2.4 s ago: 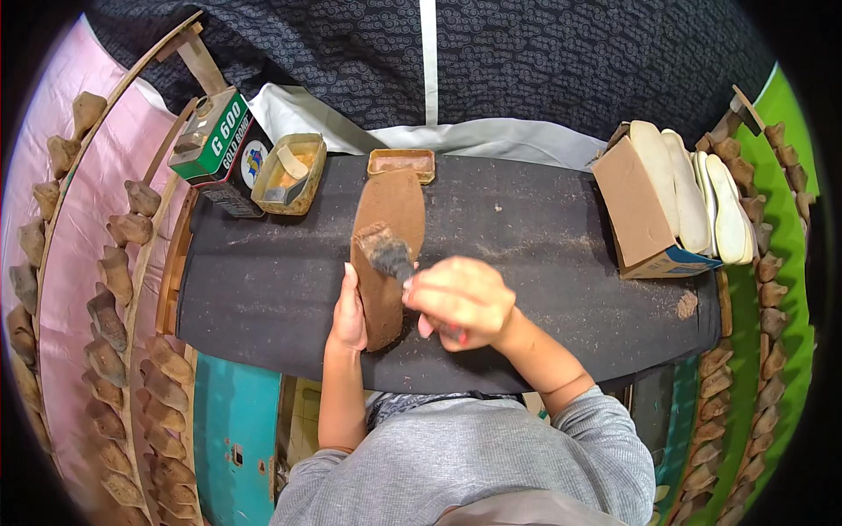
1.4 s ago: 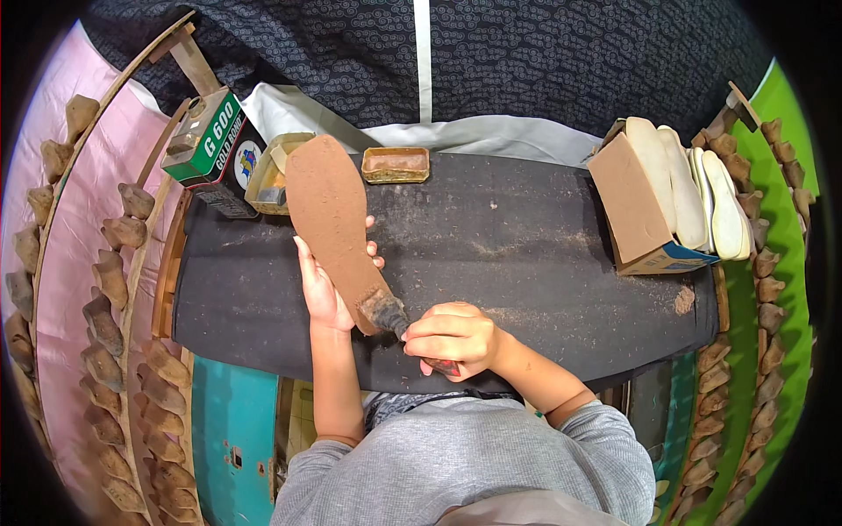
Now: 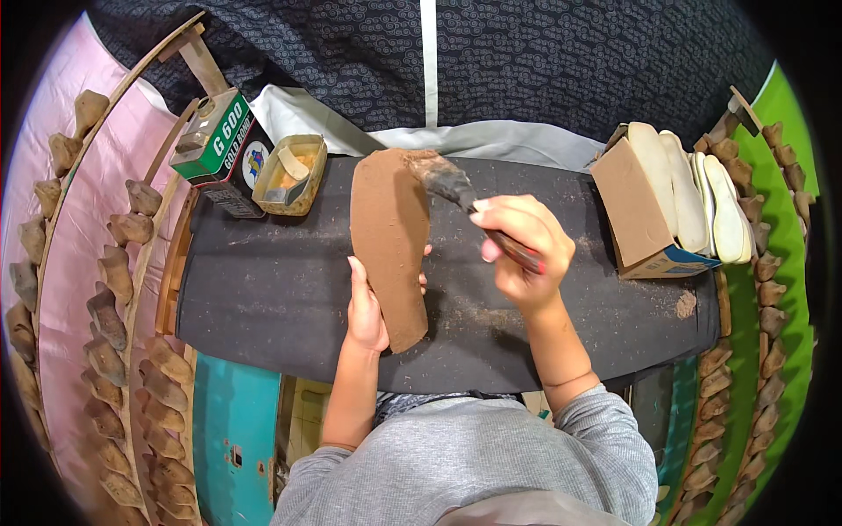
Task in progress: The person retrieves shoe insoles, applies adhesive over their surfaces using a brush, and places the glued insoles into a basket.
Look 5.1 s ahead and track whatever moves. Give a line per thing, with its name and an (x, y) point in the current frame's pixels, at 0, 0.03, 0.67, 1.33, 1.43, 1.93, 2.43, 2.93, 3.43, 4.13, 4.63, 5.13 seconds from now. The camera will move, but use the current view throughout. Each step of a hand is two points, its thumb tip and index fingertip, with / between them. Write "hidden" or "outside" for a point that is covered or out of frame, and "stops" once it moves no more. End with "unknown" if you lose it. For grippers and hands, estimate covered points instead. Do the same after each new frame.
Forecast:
brown square-toed insole: (391, 250) (387, 249) (330, 242) (349, 250) (356, 248) (363, 239) (382, 237) (401, 249) (446, 330) (441, 503) outside outside
glue brush with red-tipped handle: (474, 209) (474, 213) (433, 329) (437, 178) (433, 168) (428, 169) (419, 168) stops
left hand: (344, 254)/(405, 234) (343, 254)/(403, 234) (291, 250)/(325, 212) (313, 258)/(353, 225) (319, 258)/(361, 226) (328, 249)/(373, 222) (343, 247)/(395, 236) (401, 277)/(386, 248) (438, 340)/(394, 320) (444, 495)/(399, 497) outside outside
right hand: (464, 245)/(461, 227) (464, 248)/(461, 230) (452, 344)/(440, 335) (446, 190)/(445, 177) (436, 180)/(436, 168) (433, 181)/(432, 166) (438, 241)/(442, 218) (418, 277)/(420, 255) (454, 327)/(442, 293) (447, 478)/(414, 447) outside (352, 523)/(330, 509)

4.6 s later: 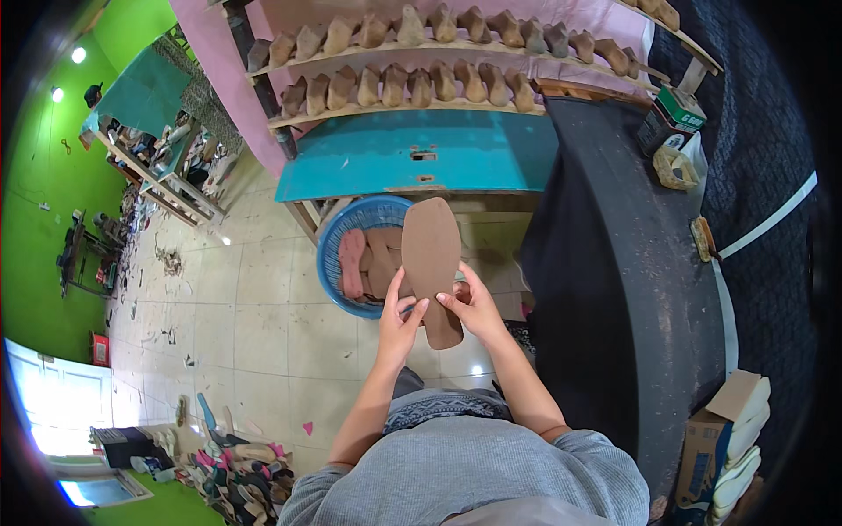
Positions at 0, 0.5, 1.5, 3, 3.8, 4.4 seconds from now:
brown square-toed insole: (433, 270) (398, 246) (404, 254) (450, 269) hidden hidden
left hand: (427, 301)/(404, 272) (396, 279)/(379, 248) (402, 280)/(398, 257) (551, 316)/(550, 311) (691, 420)/(697, 418) (701, 492)/(714, 489)
right hand: (439, 297)/(450, 261) (403, 267)/(414, 244) (407, 274)/(421, 260) (580, 372)/(589, 376) (689, 454)/(702, 449) (691, 500)/(695, 503)

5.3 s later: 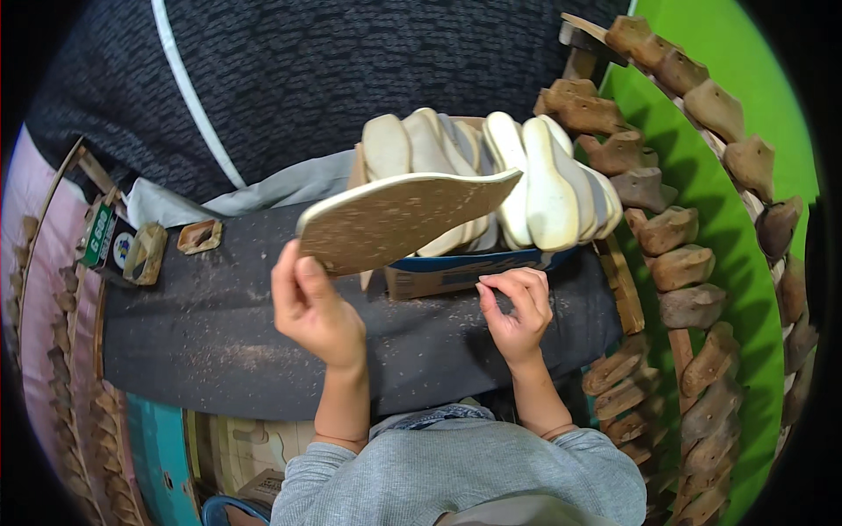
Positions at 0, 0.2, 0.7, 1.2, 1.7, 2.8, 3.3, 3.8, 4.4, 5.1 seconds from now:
glue brush with red-tipped handle: (205, 235) (205, 235) (205, 235) (205, 235) (205, 235) (205, 235) (208, 240) (135, 298) (129, 332) (132, 328)
brown and cream insole: (401, 218) (296, 258) (191, 316) (186, 321) (186, 319) (174, 322) (172, 322) (176, 323) (172, 332) (169, 327)
left hand: (302, 261)/(300, 238) (194, 299)/(206, 283) (150, 310)/(161, 303) (153, 312)/(164, 307) (152, 309)/(165, 303) (153, 317)/(178, 302) (152, 316)/(177, 303) (154, 318)/(176, 300) (150, 328)/(172, 312) (150, 324)/(164, 306)
right hand: (482, 285)/(488, 279) (392, 307)/(407, 288) (214, 335)/(221, 300) (203, 319)/(212, 314) (203, 318)/(211, 315) (221, 256)/(221, 227) (216, 245)/(209, 235) (151, 311)/(140, 299) (142, 344)/(134, 333) (148, 345)/(136, 334)

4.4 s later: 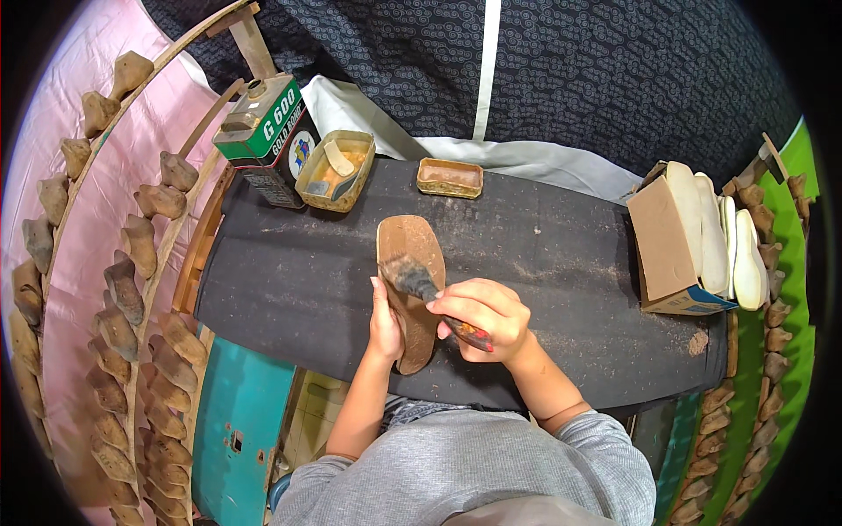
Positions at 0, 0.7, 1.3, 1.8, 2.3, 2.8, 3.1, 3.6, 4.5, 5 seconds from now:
glue brush with red-tipped handle: (434, 299) (432, 291) (436, 298) (438, 290) (436, 313) (474, 244) (476, 185) (474, 178) (438, 329) (448, 319)
brown and cream insole: (412, 292) (411, 286) (407, 281) (407, 280) (406, 279) (399, 276) stops
left hand: (365, 279)/(406, 263) (368, 272)/(401, 253) (371, 268)/(408, 249) (362, 268)/(402, 247) (358, 266)/(403, 249) (351, 261)/(399, 245) unknown
right hand: (433, 317)/(434, 300) (436, 318)/(433, 301) (439, 325)/(437, 309) (440, 320)/(437, 303) (442, 340)/(435, 321) (479, 264)/(474, 247) (479, 194)/(474, 181) (482, 190)/(475, 177) (449, 353)/(441, 336) (455, 350)/(446, 332)

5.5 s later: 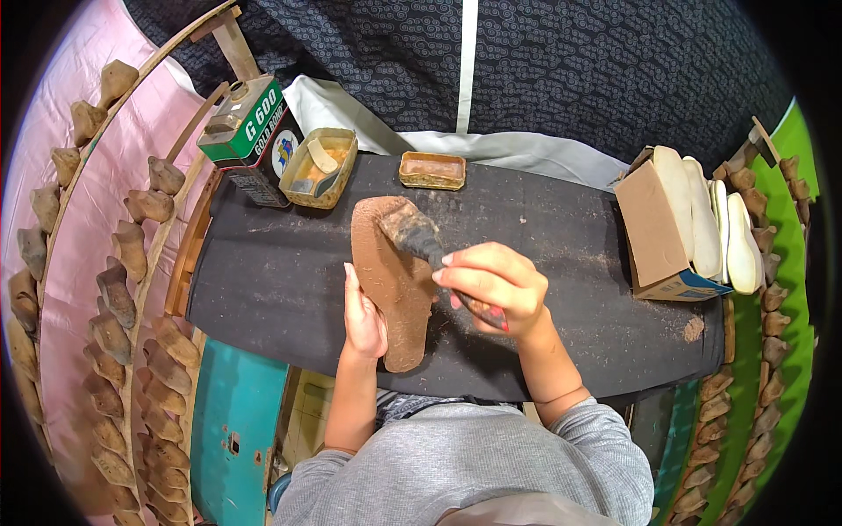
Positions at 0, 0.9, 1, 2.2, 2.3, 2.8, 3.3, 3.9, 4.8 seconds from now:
glue brush with red-tipped handle: (439, 262) (444, 275) (439, 281) (458, 254) (457, 258) (436, 289) (434, 283) (434, 266) (439, 289)
brown and cream insole: (395, 280) (400, 284) (400, 284) (396, 281) (396, 280) (387, 274) (384, 272) (387, 277) (376, 272)
left hand: (343, 265)/(396, 248) (349, 267)/(408, 254) (348, 267)/(406, 254) (346, 266)/(403, 253) (344, 265)/(401, 251) (336, 258)/(380, 239) (333, 262)/(377, 241) (336, 262)/(384, 244) (321, 260)/(372, 237)
right hand: (446, 292)/(442, 272) (458, 296)/(452, 277) (454, 302)/(446, 286) (462, 281)/(461, 261) (461, 282)/(460, 263) (446, 309)/(437, 292) (441, 317)/(431, 300) (443, 299)/(436, 279) (448, 312)/(441, 296)

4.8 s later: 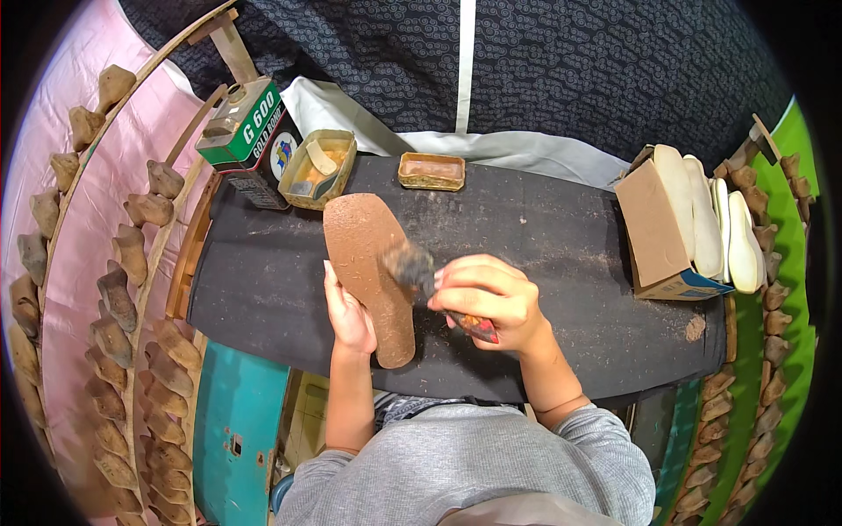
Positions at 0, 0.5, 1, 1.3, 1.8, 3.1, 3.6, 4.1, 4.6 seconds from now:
glue brush with red-tipped handle: (437, 292) (418, 309) (412, 314) (406, 318) (411, 334) (427, 328) (436, 311) (464, 183) (450, 175)
brown and cream insole: (375, 275) (364, 272) (359, 272) (355, 270) (353, 269) (335, 262) (338, 260) (359, 251) (352, 257)
left hand: (319, 263)/(370, 239) (311, 263)/(352, 236) (307, 261)/(353, 235) (303, 260)/(353, 235) (299, 259)/(342, 230) (279, 264)/(313, 223) (288, 261)/(323, 222) (311, 250)/(345, 219) (309, 260)/(348, 228)
right hand: (447, 315)/(439, 300) (433, 328)/(422, 315) (429, 338)/(415, 325) (423, 342)/(409, 329) (435, 348)/(413, 340) (442, 351)/(431, 340) (453, 338)/(442, 322) (482, 197)/(466, 182) (459, 183)/(452, 170)

